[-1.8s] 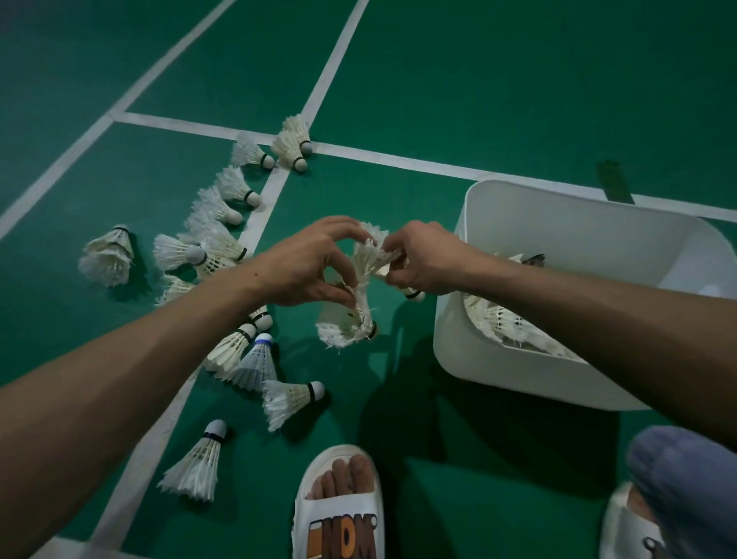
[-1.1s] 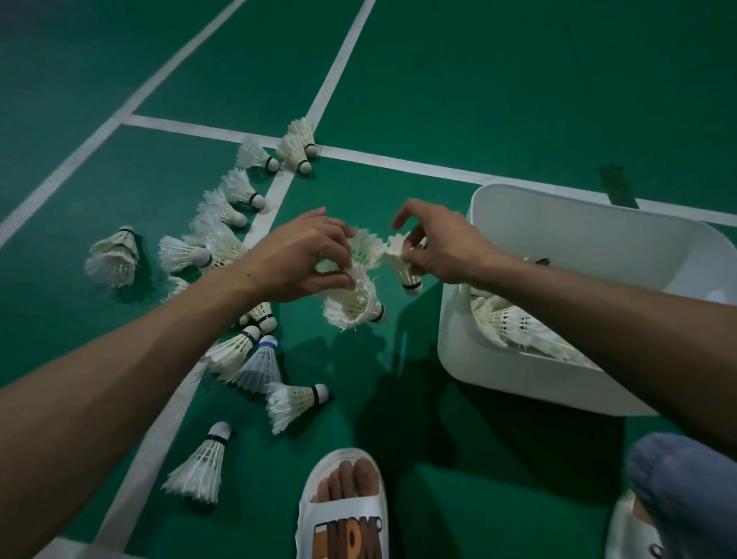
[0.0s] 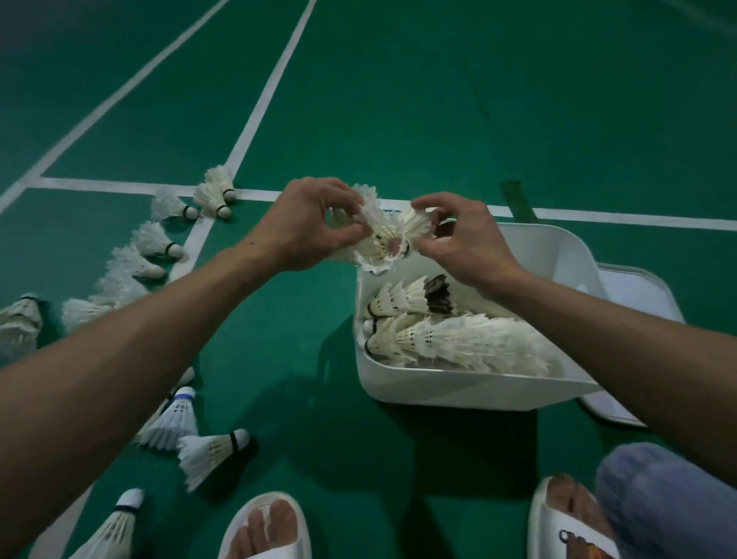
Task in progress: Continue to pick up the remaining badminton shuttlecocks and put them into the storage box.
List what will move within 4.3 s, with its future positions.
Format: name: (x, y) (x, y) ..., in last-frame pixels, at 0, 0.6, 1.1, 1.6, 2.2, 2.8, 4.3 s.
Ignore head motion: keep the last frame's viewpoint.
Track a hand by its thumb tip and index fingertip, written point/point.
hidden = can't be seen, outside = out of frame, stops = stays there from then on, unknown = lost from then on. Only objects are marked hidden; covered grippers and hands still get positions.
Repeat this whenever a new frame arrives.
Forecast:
white feather shuttlecock with black band: (416, 225) (474, 278) (448, 289) (458, 293) (458, 293) (458, 293) hidden
frayed white feather shuttlecock: (366, 204) (420, 250) (414, 243) (423, 248) (449, 270) (502, 263) (474, 294)
worn cream feather shuttlecock: (383, 246) (420, 287) (414, 285) (426, 278) (416, 284) (426, 290) (460, 265)
left hand: (368, 227)/(368, 217) (419, 268)/(411, 263) (413, 266)/(406, 263) (423, 262)/(404, 265) (444, 255)/(430, 263) (439, 253)/(431, 259) (456, 237)/(449, 248)
right hand: (413, 238)/(410, 202) (486, 284)/(488, 257) (455, 296)/(450, 269) (464, 276)/(470, 246) (454, 285)/(456, 267) (500, 256)/(515, 260) (487, 274)/(493, 254)

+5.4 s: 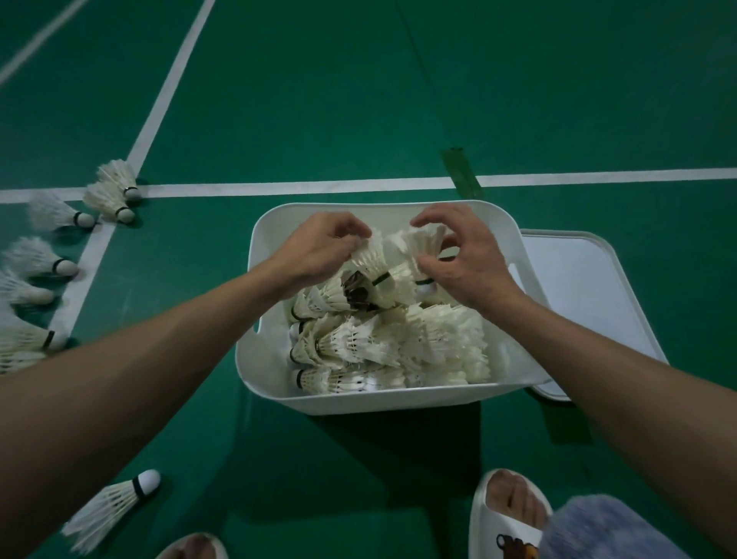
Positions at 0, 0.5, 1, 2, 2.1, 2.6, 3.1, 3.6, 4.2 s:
worn cream feather shuttlecock: (421, 254) (430, 276) (409, 284) (414, 286) (414, 286) (414, 286) hidden hidden hidden
white feather shuttlecock with dark green band: (373, 260) (369, 258) (368, 258) (454, 266) (454, 267) (454, 260) (435, 286) (433, 287) hidden
left hand: (359, 241)/(372, 236) (357, 246)/(365, 233) (357, 247)/(367, 229) (402, 305)/(422, 250) (402, 317)/(432, 260) (398, 297)/(421, 265) (385, 290)/(398, 254) (373, 286)/(380, 255) (286, 266)/(278, 228)
right hand: (417, 256)/(411, 223) (428, 262)/(437, 261) (415, 271)/(410, 271) (447, 243)/(455, 223) (445, 244)/(445, 223) (456, 240)/(458, 226) (442, 274)/(435, 263) (438, 280)/(438, 266) (281, 269)/(280, 243)

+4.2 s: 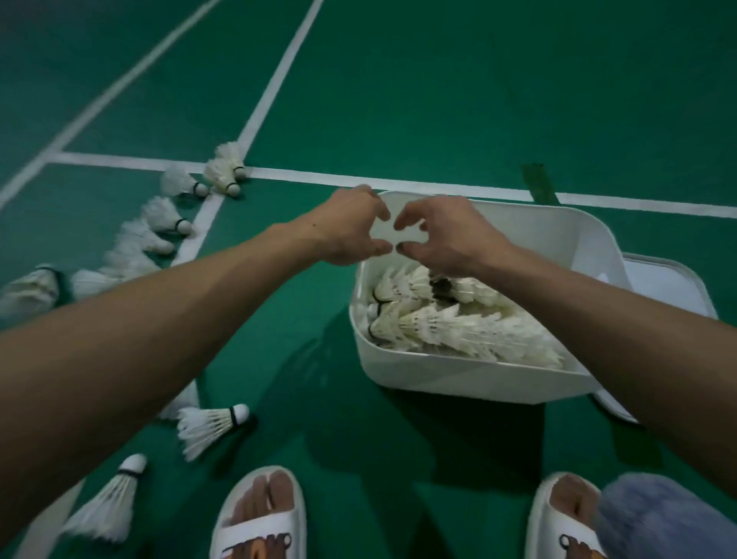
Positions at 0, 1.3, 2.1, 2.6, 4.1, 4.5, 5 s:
white feather shuttlecock with black band: (211, 426) (207, 424) (244, 351) (244, 277) (551, 260) (555, 260) (559, 263)
white plastic shuttlecock with blue band: (182, 401) (182, 401) (213, 343) (212, 257) (512, 318) (525, 315) (529, 314)
cream feather shuttlecock with black band: hidden (156, 364) (200, 358) (205, 293) (473, 313) (489, 311) (487, 314)
left hand: (394, 243)/(387, 210) (163, 382)/(167, 358) (175, 367)/(204, 340) (212, 310)/(205, 267) (489, 295)/(515, 296) (510, 298)/(552, 298) (513, 307)/(535, 295)
right hand: (394, 243)/(393, 222) (201, 433)/(164, 419) (249, 346)/(226, 327) (251, 270)/(222, 241) (565, 283)/(569, 232) (556, 290)/(574, 236) (562, 280)/(577, 237)

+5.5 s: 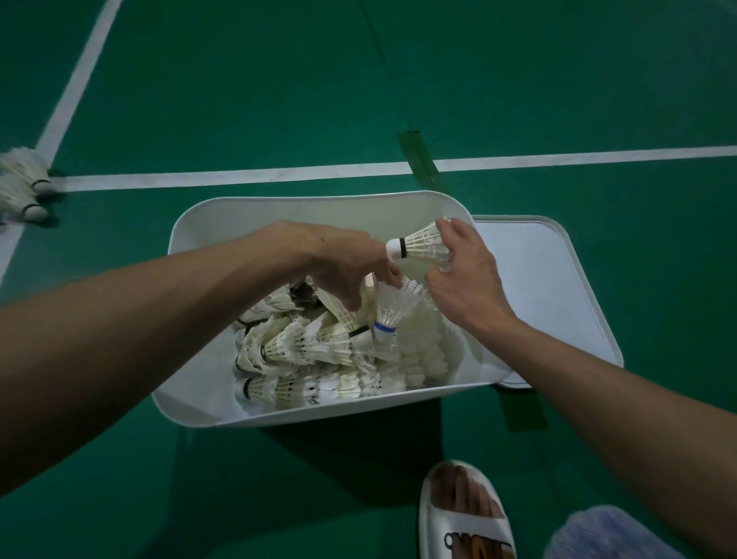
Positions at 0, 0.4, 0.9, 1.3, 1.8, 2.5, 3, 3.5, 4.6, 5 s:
white feather shuttlecock with black band: (420, 246) (420, 243) (418, 246) (425, 249) (406, 263) (411, 278) hidden hidden hidden hidden
white plastic shuttlecock with blue band: (393, 308) (394, 303) (393, 297) (392, 301) (395, 300) (382, 289) (404, 292) (417, 290) (434, 256) (437, 234)
cream feather shuttlecock with black band: (351, 315) (347, 309) (343, 305) (345, 308) (346, 311) (342, 304) (349, 308) (327, 296) (325, 289) (326, 290)
left hand: (356, 299)/(404, 276) (347, 295)/(398, 273) (338, 292)/(394, 270) (338, 294)/(394, 271) (338, 297)/(397, 276) (350, 286)/(361, 282) (359, 294)/(386, 252) (342, 286)/(411, 233) (340, 278)/(396, 255) (340, 278)/(395, 262)
right hand: (436, 266)/(443, 214) (440, 262)/(442, 215) (431, 259)/(435, 228) (450, 255)/(436, 222) (415, 271)/(402, 244) (429, 257)/(418, 219) (383, 298)/(380, 239) (404, 294)/(422, 225) (428, 248)/(441, 231) (435, 233)/(454, 219)

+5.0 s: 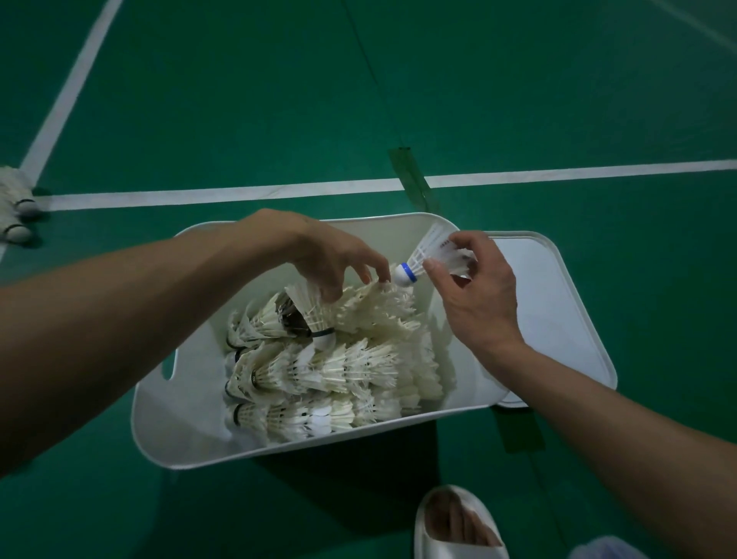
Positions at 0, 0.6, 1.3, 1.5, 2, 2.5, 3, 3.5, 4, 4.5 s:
white plastic shuttlecock with blue band: (428, 256) (408, 291) (406, 302) stops
cream feather shuttlecock with black band: (317, 312) (320, 310) (302, 299) (311, 315) (316, 290) (279, 363) (244, 428) (236, 429) (253, 422) (253, 422)
left hand: (331, 300)/(387, 283) (333, 302)/(394, 255) (292, 298)/(313, 249) (310, 315)/(342, 245) (308, 323)/(316, 275) (258, 311)/(269, 267) (230, 305)/(240, 275) (234, 296)/(245, 276) (225, 300)/(241, 284) (217, 300)/(240, 286)
right hand: (427, 255)/(445, 241) (417, 275)/(407, 286) (379, 276)/(390, 228) (305, 322)/(313, 237) (312, 308)/(318, 245) (283, 383)/(280, 323) (256, 439)/(249, 379) (237, 440)/(244, 402) (217, 377)/(232, 352) (253, 400)/(237, 361)

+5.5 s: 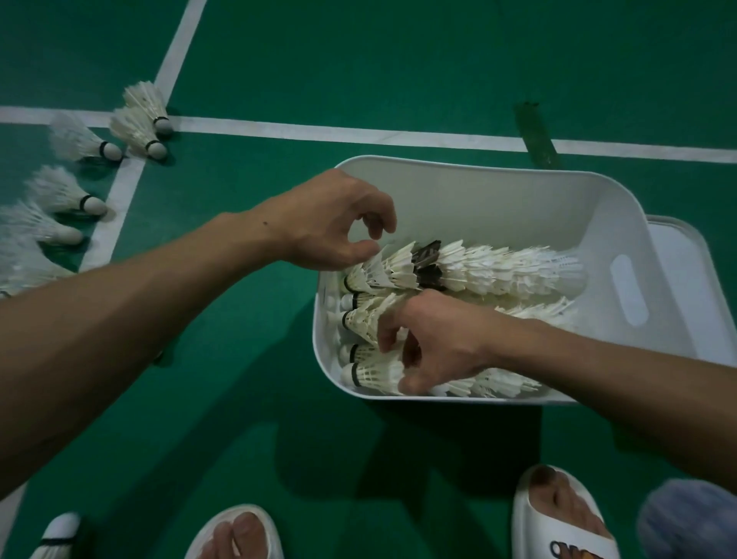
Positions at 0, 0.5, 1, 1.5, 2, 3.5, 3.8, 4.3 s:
cream feather shuttlecock with black band: (145, 337) (145, 337) (145, 337) (145, 337) (145, 337) (141, 383) (157, 304) (364, 203)
white feather shuttlecock with black band: (56, 541) (56, 541) (56, 541) (56, 541) (56, 541) (81, 487) (126, 388) (297, 253)
ragged white feather shuttlecock: hidden hidden hidden hidden (37, 373) (23, 440) (33, 346) (248, 175)
left hand: (383, 241)/(394, 231) (381, 239)/(393, 224) (365, 245)/(384, 225) (266, 274)/(262, 211) (75, 385)/(70, 343) (45, 507)/(37, 412) (81, 419)/(44, 308) (270, 279)/(257, 132)
right hand: (397, 380)/(379, 348) (378, 350)/(368, 305) (388, 306)/(386, 281) (278, 246)/(289, 193) (147, 355)/(149, 313) (140, 391)/(132, 353) (167, 326)/(151, 274) (389, 241)/(392, 157)

